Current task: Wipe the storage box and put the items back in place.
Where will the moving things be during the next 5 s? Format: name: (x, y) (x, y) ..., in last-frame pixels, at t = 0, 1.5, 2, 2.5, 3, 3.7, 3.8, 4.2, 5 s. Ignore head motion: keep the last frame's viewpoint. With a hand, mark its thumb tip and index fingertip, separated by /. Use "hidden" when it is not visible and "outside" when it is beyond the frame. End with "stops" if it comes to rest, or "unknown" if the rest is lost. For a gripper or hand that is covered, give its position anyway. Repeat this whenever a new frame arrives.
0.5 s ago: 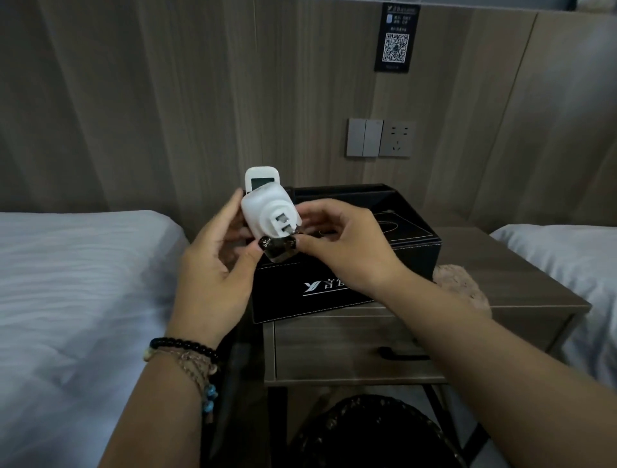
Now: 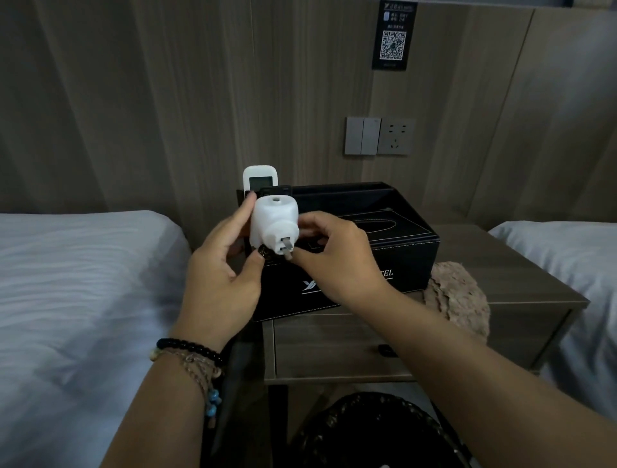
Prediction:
white plug-in mosquito repeller: (275, 226) (287, 173) stops
black hotel storage box: (342, 253) (344, 212) (333, 198) stops
brown cleaning cloth: (458, 299) (458, 299) (458, 299) (458, 299) (489, 298) (506, 296) (516, 304) outside outside
left hand: (262, 252)/(256, 192) (294, 264)/(257, 241) (295, 258)/(280, 247) (299, 263)/(280, 244) (439, 278)/(432, 253) (442, 291)/(437, 257) (449, 291)/(443, 255) (569, 345)/(560, 298) (559, 319)/(563, 317)
right hand: (281, 250)/(285, 224) (321, 218)/(329, 188) (311, 202)/(320, 178) (332, 194)/(339, 162) (517, 319)/(517, 303) (487, 306)/(495, 306) (507, 300)/(508, 306) (582, 317)/(601, 332) (593, 295)/(589, 286)

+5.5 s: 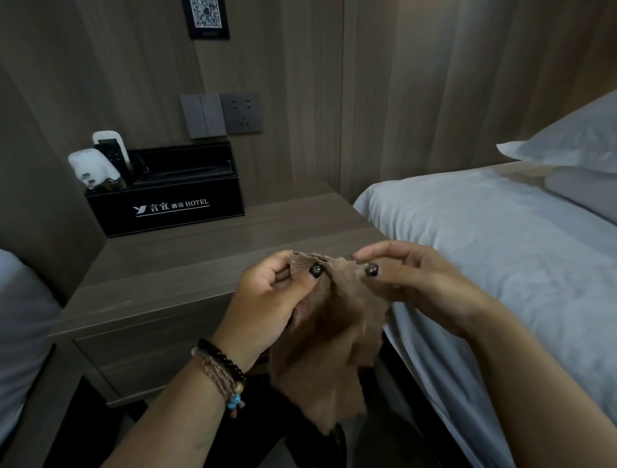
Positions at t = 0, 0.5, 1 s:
brown cleaning cloth: (328, 336) (305, 334) (311, 269)
left hand: (315, 273)/(324, 261) (298, 243)/(311, 244) (266, 216)/(242, 200)
right hand: (368, 274)/(354, 261) (347, 313)/(344, 301) (332, 204)/(334, 186)

